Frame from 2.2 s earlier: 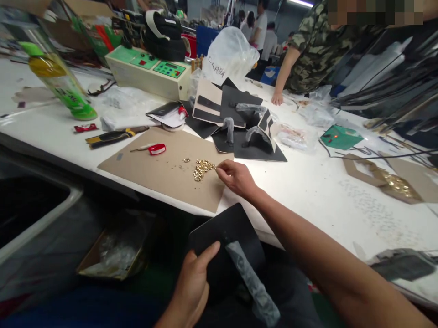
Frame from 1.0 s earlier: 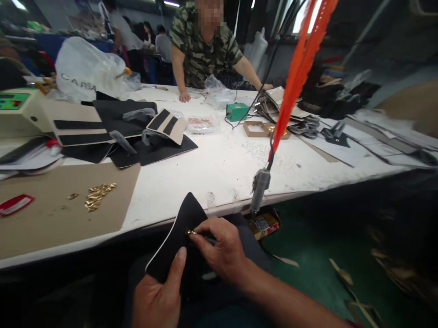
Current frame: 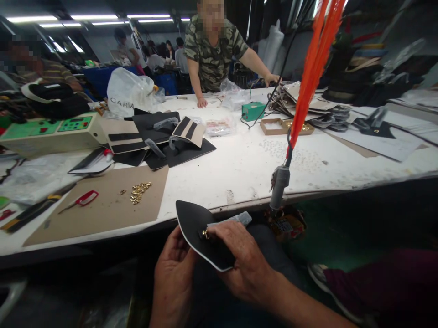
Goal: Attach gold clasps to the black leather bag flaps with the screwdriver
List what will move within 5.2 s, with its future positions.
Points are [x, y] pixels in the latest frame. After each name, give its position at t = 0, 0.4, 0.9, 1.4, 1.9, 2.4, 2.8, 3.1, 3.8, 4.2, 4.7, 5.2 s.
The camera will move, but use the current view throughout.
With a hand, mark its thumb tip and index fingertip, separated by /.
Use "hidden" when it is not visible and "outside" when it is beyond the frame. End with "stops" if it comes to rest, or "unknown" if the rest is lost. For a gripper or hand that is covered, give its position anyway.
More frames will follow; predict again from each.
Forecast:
black leather bag flap with striped beige back: [204, 237] [196, 242] [215, 239] [216, 236] [215, 226] [215, 211] [212, 203] [211, 207] [215, 210] [214, 208] [215, 213] [212, 237]
left hand: [202, 239]/[188, 219] [198, 242]/[185, 230] [207, 209]/[201, 204] [205, 200]/[201, 191] [207, 202]/[208, 195] [207, 204]/[206, 196] stops
right hand: [217, 258]/[207, 234] [217, 251]/[205, 239] [213, 209]/[213, 211] [213, 199]/[215, 201] [212, 196]/[215, 194] [253, 144]/[256, 144] [254, 144]/[257, 144] [248, 148]/[252, 151] [254, 156]/[253, 152] [248, 153]/[247, 153] [245, 154]/[246, 157] [218, 180]/[219, 184]

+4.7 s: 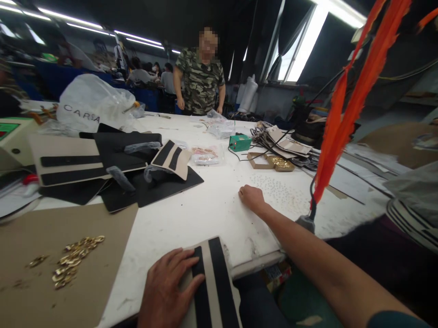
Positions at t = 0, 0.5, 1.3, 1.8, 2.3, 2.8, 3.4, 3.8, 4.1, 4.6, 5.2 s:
black leather bag flap with striped beige back: [211, 290] outside outside outside outside outside outside outside outside outside outside
grey electric screwdriver: [305, 224] [305, 224] [305, 224] [305, 224] [297, 238] [221, 227] [208, 236] [199, 245] [200, 240] [205, 240] [210, 241]
left hand: [199, 273]/[198, 259] [202, 278]/[201, 263] [203, 277]/[202, 261] [206, 273]/[205, 260] [206, 274]/[204, 262] [206, 278]/[203, 264] [205, 278]/[203, 263] [203, 274]/[202, 263] [207, 271]/[205, 261] [210, 266]/[208, 259] [210, 268]/[207, 258]
right hand: [242, 191]/[242, 195] [217, 234]/[217, 239] [203, 263]/[204, 266] [315, 248]/[323, 241] [275, 243]/[277, 241] [191, 239]/[201, 245] [185, 249]/[197, 255] [182, 260]/[193, 262] [187, 252]/[198, 254] [193, 249]/[205, 248] [195, 245]/[207, 248]

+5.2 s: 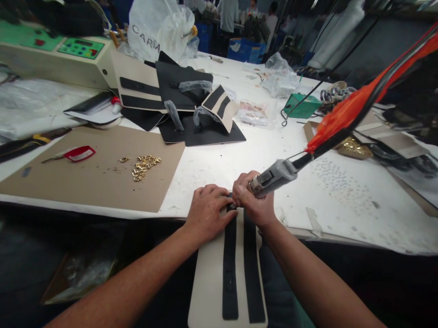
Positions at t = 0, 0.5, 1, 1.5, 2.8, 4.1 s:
black leather bag flap with striped beige back: [228, 269] [231, 264] [231, 265] [256, 185] [167, 251] [211, 275]
gold clasp: hidden hidden hidden hidden [151, 166] [227, 274]
grey electric screwdriver: [272, 179] [304, 215] [331, 232] stops
left hand: [235, 211]/[235, 203] [236, 212]/[234, 201] [231, 217]/[233, 202] [194, 209]/[201, 192] [148, 241]/[164, 233] [209, 288]/[206, 259]
right hand: [235, 185]/[243, 193] [289, 214]/[290, 214] [258, 275]/[246, 267] [274, 197]/[265, 190] [155, 167]/[154, 167] [233, 281]/[228, 279]

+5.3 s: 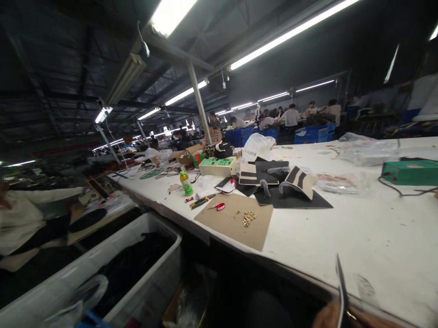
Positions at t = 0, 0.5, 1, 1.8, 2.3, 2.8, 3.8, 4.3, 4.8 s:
black leather bag flap with striped beige back: hidden hidden outside [369, 322] [323, 291] [331, 289] [334, 272] [333, 271] [330, 310]

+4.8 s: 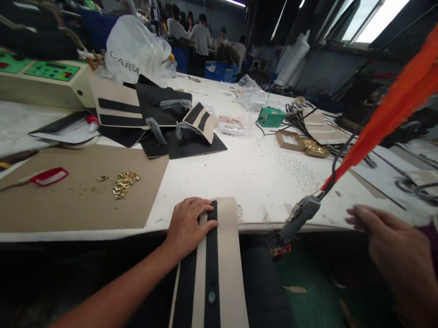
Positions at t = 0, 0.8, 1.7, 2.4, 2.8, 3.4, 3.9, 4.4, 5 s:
black leather bag flap with striped beige back: [212, 269] [208, 276] [208, 274] [208, 274] [205, 276] [206, 278] [205, 276] [209, 273] [212, 270]
grey electric screwdriver: [300, 217] [300, 217] [300, 217] [290, 195] [244, 184] [236, 185] [237, 185] [287, 189] [305, 222]
right hand: [354, 216]/[350, 220] [216, 216]/[214, 219] [235, 218]/[236, 220] [261, 201]/[265, 200] [210, 190]/[221, 194] [204, 196]/[212, 203] [203, 197]/[213, 203] [252, 198]/[254, 196] [251, 263]/[242, 247]

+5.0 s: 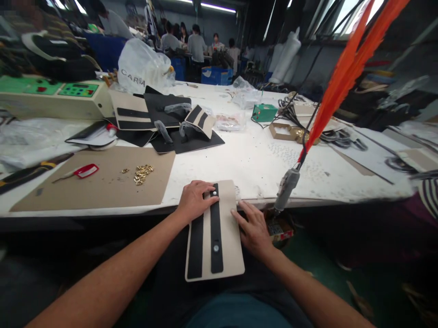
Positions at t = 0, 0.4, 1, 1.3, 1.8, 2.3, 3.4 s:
black leather bag flap with striped beige back: [214, 231] [219, 176] [218, 201] [215, 200] [212, 200] [212, 203] [216, 215]
gold clasp: hidden [221, 176] [212, 172] [210, 173] [208, 174] [206, 179] hidden
gold clasp: hidden hidden [224, 208] [223, 211] [219, 213] [219, 222] hidden
left hand: [218, 198]/[217, 191] [201, 179]/[205, 182] [216, 200]/[220, 197] [218, 202]/[220, 201] [213, 204]/[216, 203] [211, 218]/[215, 216] [216, 208]/[220, 212]
right hand: [246, 226]/[237, 213] [232, 189]/[228, 187] [231, 206]/[233, 203] [225, 215]/[227, 212] [221, 215]/[216, 212] [236, 213]/[236, 205] [222, 206]/[216, 202]

